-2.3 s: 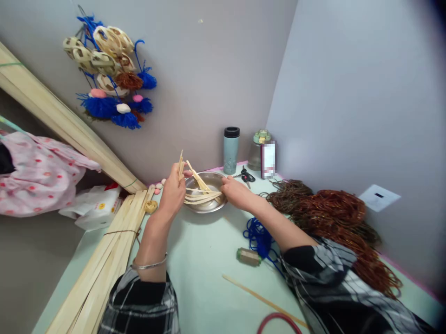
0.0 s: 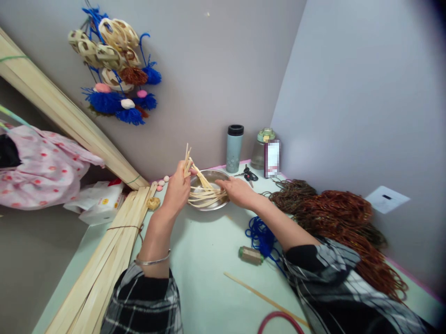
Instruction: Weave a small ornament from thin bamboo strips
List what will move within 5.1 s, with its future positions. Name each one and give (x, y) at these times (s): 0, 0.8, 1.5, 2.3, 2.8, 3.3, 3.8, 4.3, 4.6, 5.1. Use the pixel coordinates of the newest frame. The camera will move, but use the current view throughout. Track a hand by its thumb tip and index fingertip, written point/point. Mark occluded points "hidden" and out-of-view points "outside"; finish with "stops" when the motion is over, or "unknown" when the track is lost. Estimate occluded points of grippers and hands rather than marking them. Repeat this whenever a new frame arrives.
right hand: (230, 191)/(216, 184) (230, 193)/(215, 186) (228, 193)/(215, 185) (228, 193)/(215, 185) (227, 193)/(215, 185) (230, 184)/(218, 179) (233, 183)/(224, 183) stops

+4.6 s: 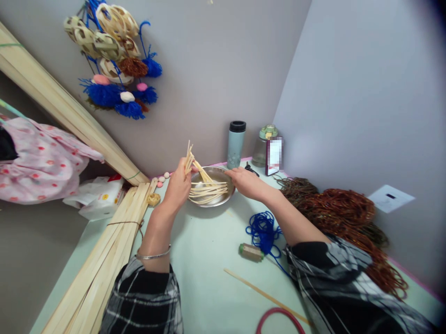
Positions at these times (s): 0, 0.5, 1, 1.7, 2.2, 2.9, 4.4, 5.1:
bundle of long thin bamboo strips: (194, 193) (194, 193) (194, 192) (194, 193) (194, 193) (194, 193) (176, 185) (191, 193)
left hand: (189, 169)/(196, 161) (190, 169)/(196, 162) (190, 169)/(196, 161) (190, 168)/(197, 162) (190, 170)/(197, 162) (190, 169)/(197, 162) (161, 159)/(162, 155) (190, 163)/(195, 161)

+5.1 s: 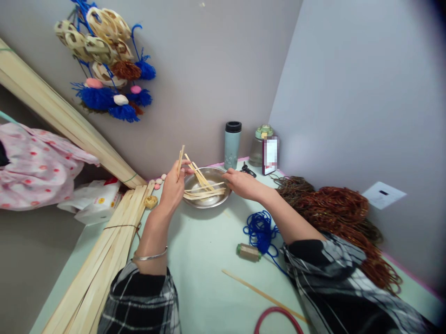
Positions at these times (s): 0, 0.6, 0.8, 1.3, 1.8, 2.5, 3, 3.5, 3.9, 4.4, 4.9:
bundle of long thin bamboo strips: (187, 195) (187, 196) (187, 196) (146, 175) (127, 175) (166, 173) (197, 179) (202, 192) stops
left hand: (186, 165)/(191, 162) (186, 165)/(191, 163) (186, 165)/(191, 163) (131, 157)/(132, 150) (106, 162)/(98, 155) (143, 161)/(139, 153) (145, 164)/(150, 161) (171, 165)/(180, 163) (171, 164)/(183, 164) (173, 166)/(181, 164) (176, 170)/(186, 171)
right hand: (229, 181)/(226, 183) (229, 182)/(226, 184) (229, 182)/(225, 185) (229, 179)/(221, 176) (218, 190)/(213, 194) (217, 163)/(212, 164) (233, 164)/(229, 161) (225, 176)/(218, 173) (225, 176)/(219, 174) (226, 176)/(220, 175) (226, 172)/(222, 175)

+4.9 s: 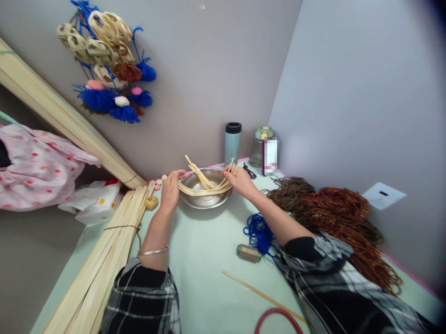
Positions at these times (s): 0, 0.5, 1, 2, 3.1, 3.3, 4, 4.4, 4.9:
bundle of long thin bamboo strips: (204, 192) (205, 191) (209, 187) (220, 181) (230, 178) (235, 167) (228, 185) (228, 185) (233, 166)
left hand: (176, 171)/(187, 171) (175, 178)/(186, 177) (185, 183)/(191, 182) (191, 185)/(195, 190) (195, 188)/(198, 180) (194, 189)/(199, 183) (192, 183)/(197, 180) (187, 186)/(193, 183) (190, 189)/(194, 188)
right hand: (226, 173)/(222, 175) (229, 169)/(228, 171) (228, 165)/(225, 166) (233, 156)/(231, 161) (235, 148)/(230, 152) (241, 141)/(240, 140) (226, 161)/(222, 166) (226, 161)/(223, 166) (229, 155)/(228, 150)

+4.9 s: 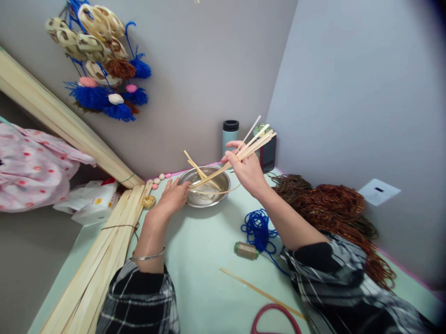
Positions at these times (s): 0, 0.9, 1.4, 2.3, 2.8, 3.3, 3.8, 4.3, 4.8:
bundle of long thin bamboo strips: (230, 164) (247, 153) (239, 155) (255, 150) (265, 138) (218, 162) (211, 173) (204, 188) (206, 189)
left hand: (188, 188)/(192, 187) (193, 181)/(196, 176) (216, 186)/(221, 182) (222, 180)/(226, 181) (169, 159)/(175, 162) (160, 162)/(171, 162) (169, 166)/(168, 164) (177, 170)/(178, 166) (187, 169)/(190, 171)
right hand: (226, 153)/(225, 147) (242, 139)/(238, 153) (219, 151)/(225, 167) (234, 141)/(233, 156) (285, 114)/(268, 130) (241, 145)/(236, 152) (252, 149)/(248, 150) (241, 152)/(234, 157) (226, 159)/(218, 166)

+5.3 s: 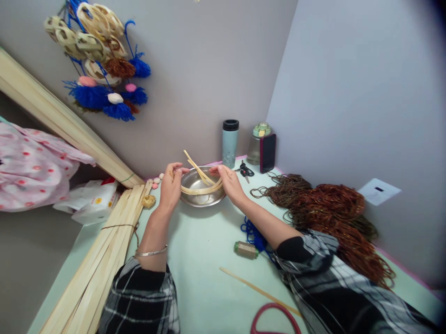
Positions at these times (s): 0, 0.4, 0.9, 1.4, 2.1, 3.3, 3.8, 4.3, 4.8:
bundle of long thin bamboo strips: (199, 191) (199, 191) (197, 191) (194, 190) (190, 187) (178, 186) (177, 186) (158, 176) (178, 190)
left hand: (181, 168)/(183, 165) (182, 170)/(183, 166) (181, 167)/(182, 164) (181, 165)/(180, 161) (173, 168)/(177, 161) (170, 165)/(170, 160) (171, 167)/(168, 161) (149, 159)/(152, 160) (172, 163)/(173, 164)
right hand: (218, 165)/(210, 172) (215, 170)/(210, 177) (218, 172)/(213, 174) (211, 178)/(212, 174) (218, 177)/(221, 163) (218, 183)/(210, 182) (233, 172)/(231, 170) (224, 173)/(218, 175) (226, 173)/(220, 174)

